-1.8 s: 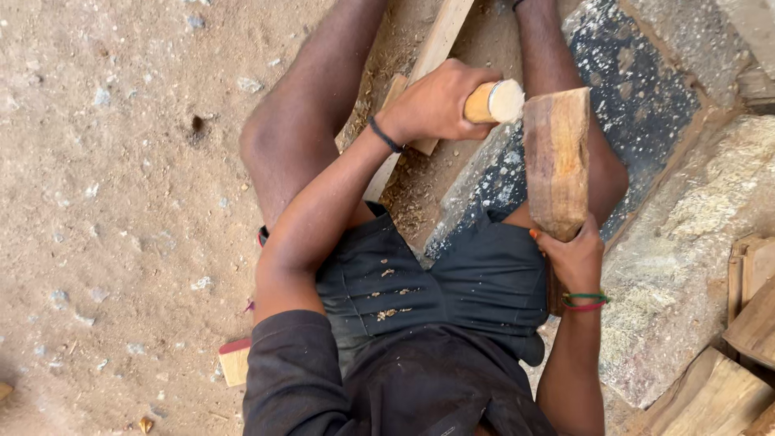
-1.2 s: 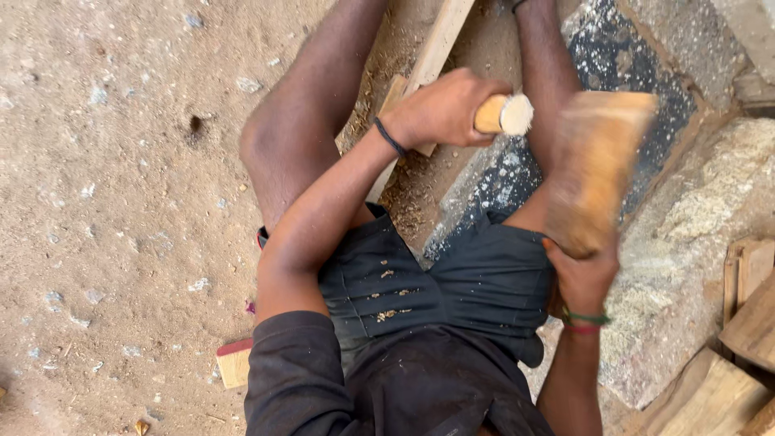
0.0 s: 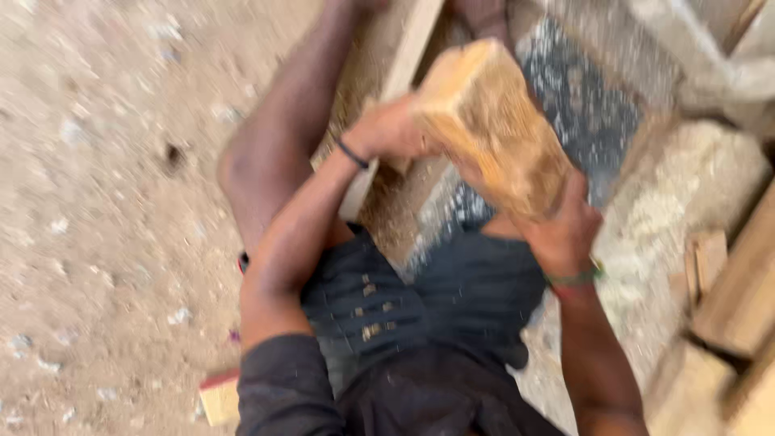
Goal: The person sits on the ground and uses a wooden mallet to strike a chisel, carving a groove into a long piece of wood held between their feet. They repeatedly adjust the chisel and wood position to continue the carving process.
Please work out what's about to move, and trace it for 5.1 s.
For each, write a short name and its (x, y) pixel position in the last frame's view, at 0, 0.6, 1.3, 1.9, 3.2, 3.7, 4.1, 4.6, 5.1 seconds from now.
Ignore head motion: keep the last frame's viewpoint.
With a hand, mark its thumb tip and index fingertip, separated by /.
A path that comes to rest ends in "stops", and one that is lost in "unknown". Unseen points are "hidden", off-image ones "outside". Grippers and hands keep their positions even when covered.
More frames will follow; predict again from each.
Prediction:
wood-handled chisel: hidden (419, 136) (345, 69) (429, 136) (459, 141) (462, 150) (447, 151) (433, 136) (427, 147)
wooden mallet: (503, 143) (487, 147) (483, 181) (463, 190) (503, 176) (545, 169) (662, 179) (528, 145) (494, 151)
left hand: (449, 157)/(460, 115) (426, 155)/(428, 126) (382, 74)/(365, 58) (453, 153)/(447, 131) (474, 160)/(487, 125) (472, 171)/(485, 139) (461, 171)/(471, 139) (449, 163)/(454, 133) (444, 167)/(456, 130)
right hand: (509, 203)/(563, 167) (497, 221)/(534, 185) (466, 212)/(461, 217) (449, 218)/(447, 222) (475, 218)/(477, 213) (516, 224)/(565, 200) (562, 232)/(647, 211) (523, 225)/(578, 183) (507, 220)/(546, 189)

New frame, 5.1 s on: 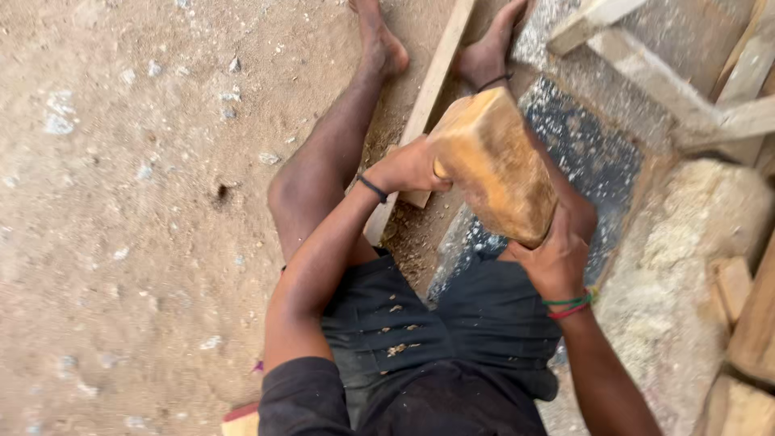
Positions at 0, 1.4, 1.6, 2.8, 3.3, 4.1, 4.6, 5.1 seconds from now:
wood-handled chisel: (437, 170) hidden (424, 161) (386, 144) (346, 144) (357, 108) (369, 109) (419, 135)
wooden mallet: (499, 173) (486, 172) (528, 164) (486, 184) (450, 194) (446, 171) (450, 193) (450, 193)
left hand: (453, 186)/(463, 154) (445, 164)/(450, 127) (438, 183)/(445, 154) (412, 143)/(401, 141) (291, 113)/(306, 114) (384, 99)/(369, 93) (400, 107)/(385, 100) (443, 150)/(435, 132)
right hand: (515, 237)/(550, 206) (500, 233)/(543, 188) (525, 234)/(576, 198) (464, 222)/(465, 217) (439, 220)/(434, 225) (410, 183)/(422, 170) (406, 249)/(413, 244) (462, 211)/(466, 211)

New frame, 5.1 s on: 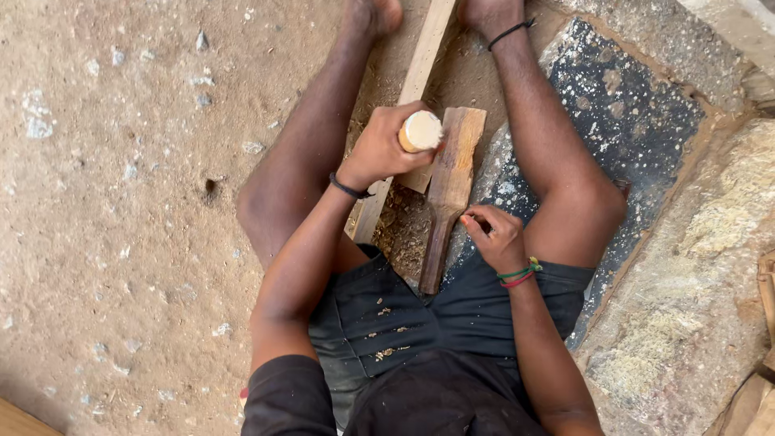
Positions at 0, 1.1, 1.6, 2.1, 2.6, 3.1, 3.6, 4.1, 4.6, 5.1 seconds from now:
wood-handled chisel: (409, 139) (414, 139) (450, 158) (449, 156) (443, 164) (433, 165) (429, 168) (426, 172) (403, 182) (410, 225)
left hand: (437, 155)/(428, 135) (449, 151)/(440, 127) (469, 174)/(470, 142) (467, 173)/(466, 141) (455, 178)/(459, 140) (445, 181)/(448, 144) (437, 182)/(445, 146) (439, 182)/(444, 152) (399, 194)/(393, 151) (361, 385)/(321, 348)
right hand: (464, 216)/(469, 214) (594, 185)/(596, 187) (601, 176)/(606, 176) (606, 145)/(584, 99) (479, 120)/(459, 93) (447, 96)/(444, 100) (387, 111)/(409, 115) (385, 133)/(396, 126) (377, 157)/(379, 152) (388, 159)/(407, 137)

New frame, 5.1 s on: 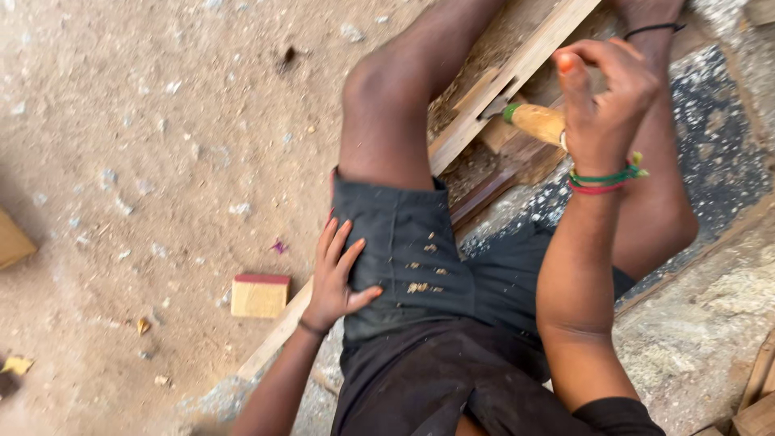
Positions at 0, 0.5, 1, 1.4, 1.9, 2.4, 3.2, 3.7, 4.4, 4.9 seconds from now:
wood-handled chisel: (528, 119) (528, 119) (528, 119) (528, 119) (528, 119) (528, 119) (546, 57) (576, 97) (584, 112) (576, 115)
left hand: (382, 293)/(360, 245) (367, 282)/(352, 242) (353, 282)/(336, 230) (347, 283)/(330, 232) (355, 259)/(325, 221) (469, 212)/(466, 138) (569, 84)/(558, 63) (583, 129)/(593, 104) (588, 139)/(606, 110) (582, 142)/(608, 112)
right hand: (564, 59)/(569, 56) (615, 311)/(674, 310) (601, 317)/(599, 318) (552, 321)/(574, 320) (558, 318)/(579, 326) (645, 219)/(688, 170) (547, 204)/(551, 199) (539, 208)/(545, 201) (551, 203)/(557, 195) (556, 193)/(561, 188)

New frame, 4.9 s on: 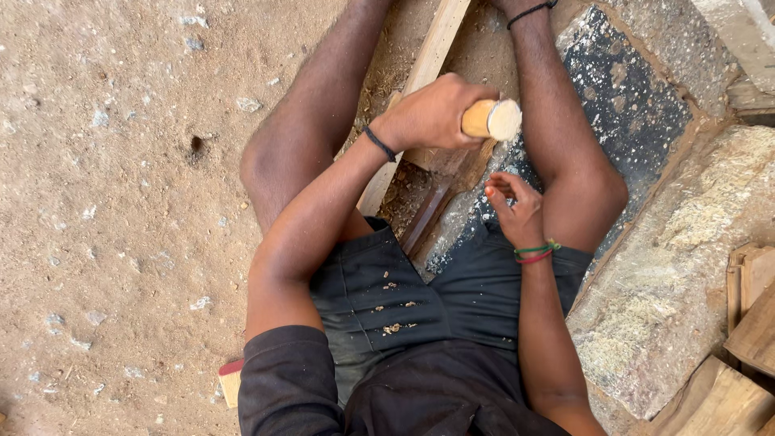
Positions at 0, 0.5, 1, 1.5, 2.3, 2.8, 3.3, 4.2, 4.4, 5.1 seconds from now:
wood-handled chisel: (473, 120) (480, 118) (472, 114) (475, 131) (469, 116) (473, 103) (457, 98) (447, 119) (455, 119) (446, 118)
left hand: (490, 142)/(503, 107) (497, 134)/(504, 104) (484, 133)/(484, 110) (487, 148)/(485, 127) (484, 133)/(489, 107) (487, 122)/(496, 86) (476, 124)/(474, 95) (467, 139)/(471, 104) (468, 140)/(471, 109) (457, 137)/(464, 108)
right hand: (489, 186)/(493, 177) (677, 123)/(646, 58) (507, 47)/(465, 42) (468, 48)/(454, 19) (466, 43)/(473, 48) (504, 45)/(520, 32) (475, 22)/(489, 46) (485, 34)/(466, 35) (444, 68)/(450, 57) (374, 68)/(420, 77)

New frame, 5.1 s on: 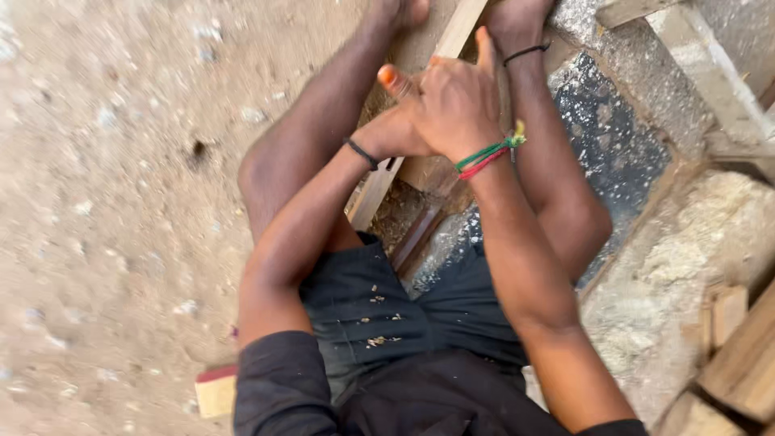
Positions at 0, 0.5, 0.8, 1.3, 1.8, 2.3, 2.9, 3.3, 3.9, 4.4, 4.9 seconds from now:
wood-handled chisel: (445, 129) (439, 128) (425, 118) (399, 99) (400, 116) (437, 158) (414, 109) (394, 93) (386, 83) (427, 101) (440, 98)
wooden mallet: (443, 188) (443, 188) (443, 188) (443, 188) (443, 188) (443, 188) (443, 188) (456, 183) (566, 205) (602, 218) (581, 185)
left hand: (455, 147)/(462, 121) (450, 146)/(453, 122) (439, 134)/(438, 114) (429, 110)/(427, 86) (428, 126)/(420, 118) (448, 174)/(454, 144) (442, 119)/(431, 106) (434, 93)/(422, 87) (428, 87)/(411, 71) (466, 114)/(449, 100) (484, 106)/(474, 104)
right hand: (386, 75)/(424, 89) (454, 71)/(436, 73) (387, 91)/(401, 88) (574, 121)/(537, 106) (487, 179)/(483, 177) (475, 190)/(475, 191) (435, 213)/(435, 213) (417, 225)/(423, 227) (518, 272)/(523, 266) (560, 267)/(578, 268) (554, 244)/(548, 242)

